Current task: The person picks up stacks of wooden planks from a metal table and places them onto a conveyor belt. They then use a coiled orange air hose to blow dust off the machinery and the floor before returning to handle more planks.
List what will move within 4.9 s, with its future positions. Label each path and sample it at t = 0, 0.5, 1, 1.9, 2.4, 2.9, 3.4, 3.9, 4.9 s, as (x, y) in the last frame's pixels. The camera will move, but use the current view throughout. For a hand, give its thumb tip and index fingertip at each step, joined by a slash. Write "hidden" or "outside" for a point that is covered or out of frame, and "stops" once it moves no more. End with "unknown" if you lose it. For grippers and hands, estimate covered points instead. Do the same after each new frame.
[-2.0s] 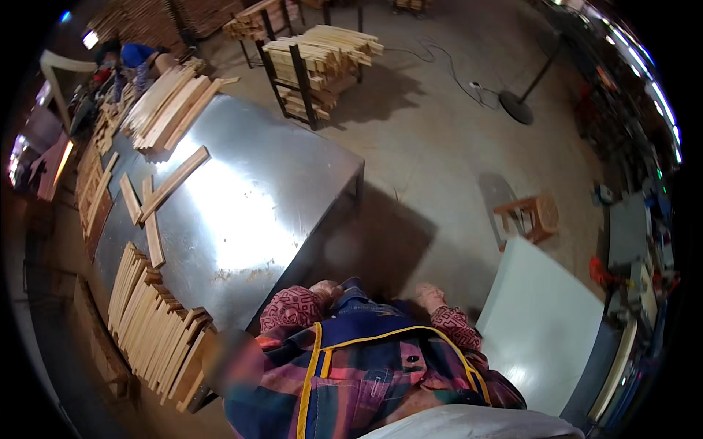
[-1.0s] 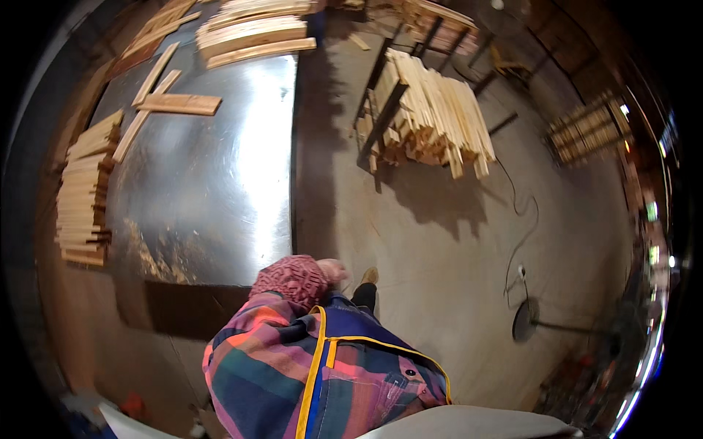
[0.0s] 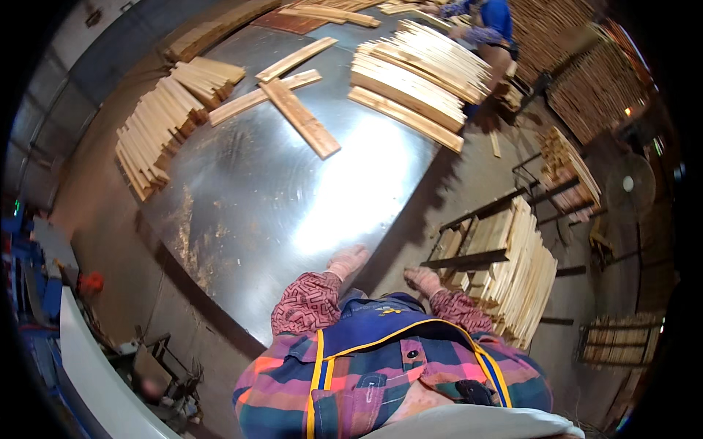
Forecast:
wide wooden plank: (300, 117) (300, 117) (296, 109) (353, 113) (396, 117) (426, 89) (425, 79) (392, 84) (395, 92)
narrow wooden plank: (297, 58) (297, 58) (297, 58) (297, 58) (297, 58) (297, 58) (297, 58) (297, 58) (319, 63)
left hand: (364, 254)/(360, 246) (304, 256)/(302, 259) (336, 269)/(332, 261) (320, 231)/(321, 236) (359, 188)/(359, 190) (383, 119)/(388, 123) (400, 121)/(399, 124) (398, 128)/(397, 130) (314, 73)/(298, 60)
right hand: (410, 282)/(406, 276) (348, 170)/(346, 161) (313, 146)/(318, 124) (375, 146)/(370, 128) (430, 168)/(418, 140) (461, 130)/(442, 112) (466, 114)/(443, 105) (429, 102)/(418, 102) (343, 75)/(333, 68)

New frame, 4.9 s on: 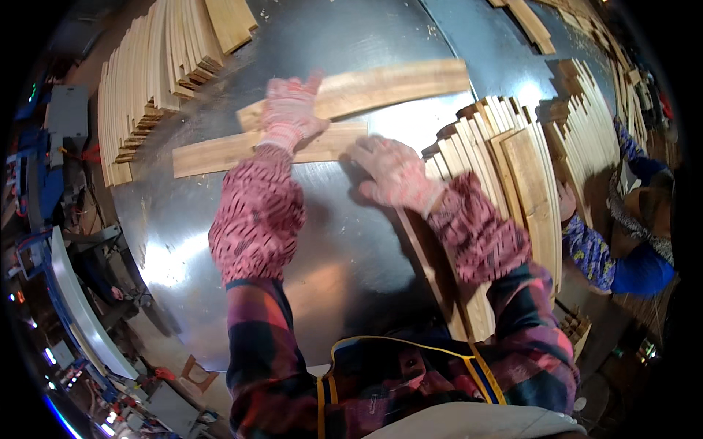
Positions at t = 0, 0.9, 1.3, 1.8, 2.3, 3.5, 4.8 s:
narrow wooden plank: (357, 91) (303, 251) (333, 260) (403, 263) hidden hidden hidden
narrow wooden plank: (261, 148) (296, 251) (318, 248) (386, 251) hidden hidden hidden
pair of wide wooden planks: (533, 198) (533, 198) (533, 198) (533, 198) (516, 197) (403, 261) hidden
left hand: (329, 125)/(313, 75) (334, 296)/(334, 281) (347, 288)/(333, 270) (399, 293)/(413, 295) (437, 284)/(422, 254) (436, 349)/(401, 303) (373, 400)/(394, 383)
right hand: (366, 183)/(357, 151) (365, 335)/(370, 298) (424, 299)/(443, 267) (445, 321)/(457, 291) (523, 284)/(552, 261) (432, 388)/(443, 332) (404, 436)/(400, 438)

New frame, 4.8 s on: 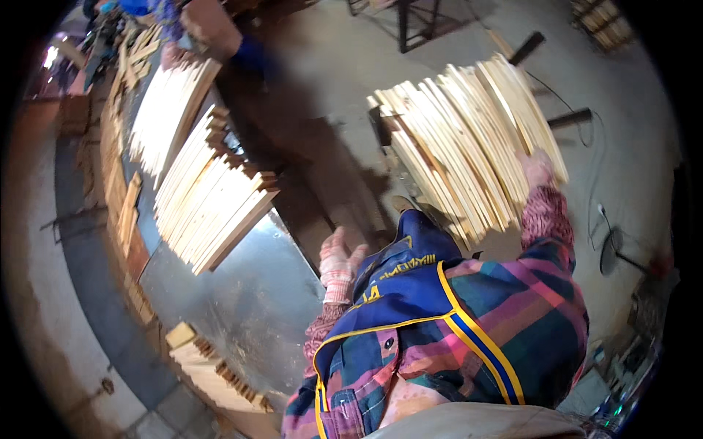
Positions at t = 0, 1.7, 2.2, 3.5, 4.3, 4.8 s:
stack of wooden planks: (211, 198) (209, 205) (227, 226) (283, 316) (289, 374) (285, 355)
left hand: (365, 251)/(339, 230) (248, 213)/(247, 231) (258, 259)/(252, 272) (290, 359)/(295, 340) (343, 416)/(329, 407) (328, 412)/(319, 411)
right hand: (519, 153)/(534, 153) (178, 153)/(183, 148) (218, 155)/(215, 158) (219, 222)/(225, 215) (198, 296)/(206, 299) (201, 306)/(212, 315)

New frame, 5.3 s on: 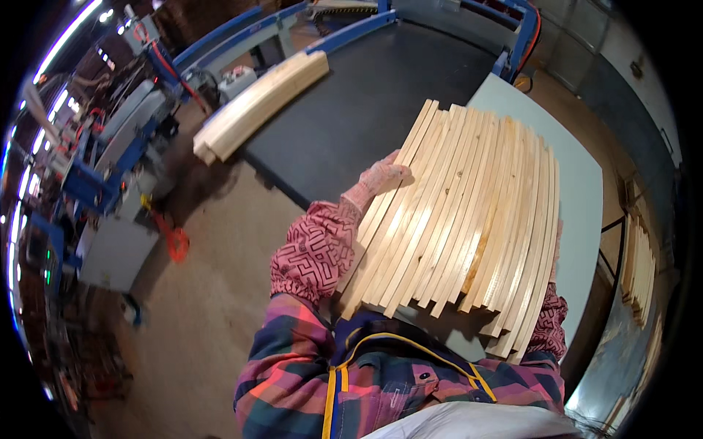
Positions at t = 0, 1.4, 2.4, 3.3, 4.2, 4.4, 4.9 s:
left hand: (408, 182)/(412, 167) (513, 417)/(536, 410) outside unknown
right hand: (559, 224)/(541, 211) outside outside unknown

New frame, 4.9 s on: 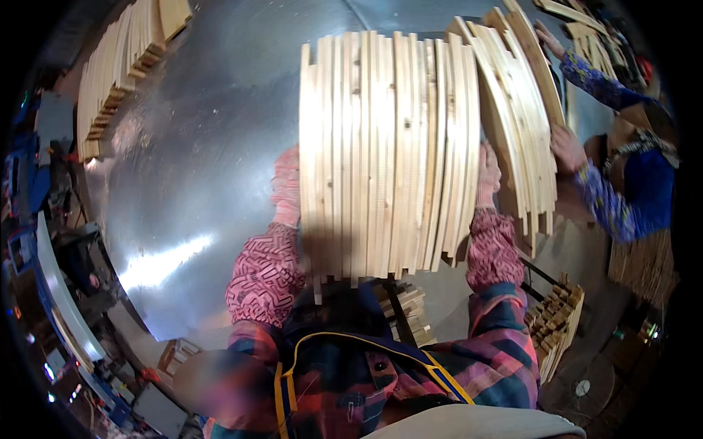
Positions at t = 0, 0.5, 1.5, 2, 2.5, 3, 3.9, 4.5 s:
stack of wooden planks: (387, 154) (337, 207) (235, 249) (237, 228) (249, 166) (241, 165) (250, 158) (250, 158)
cracked wooden plank: hidden hidden hidden hidden (86, 257) (86, 257) (145, 244) (136, 296)
left hand: (312, 155)/(315, 150) (249, 202)/(287, 200) (254, 300)/(245, 285) (231, 301)/(225, 277) (179, 205)/(170, 187) (163, 201)/(168, 192) (155, 238)/(142, 233) (144, 223)/(131, 170)
right hand: (481, 153)/(483, 148) (454, 150)/(433, 143) unknown

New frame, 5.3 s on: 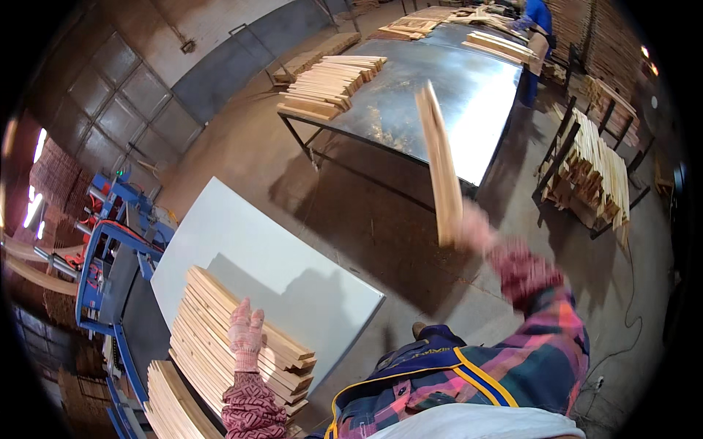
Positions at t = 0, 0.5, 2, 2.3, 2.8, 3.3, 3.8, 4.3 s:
stack of wooden planks: (236, 340) (236, 340) (195, 381) (189, 393) (205, 391) stops
cracked wooden plank: (440, 165) (403, 29) hidden hidden hidden hidden hidden hidden
left hand: (264, 307)/(251, 297) (246, 375)/(223, 366) outside outside outside outside outside (195, 433)/(178, 424)
right hand: (453, 216)/(458, 204) (339, 157)/(344, 142) (218, 325)/(223, 329) (204, 330)/(205, 305) (192, 357)/(184, 345) (200, 363)/(201, 348) (202, 360)/(194, 343) (193, 371)/(188, 351)

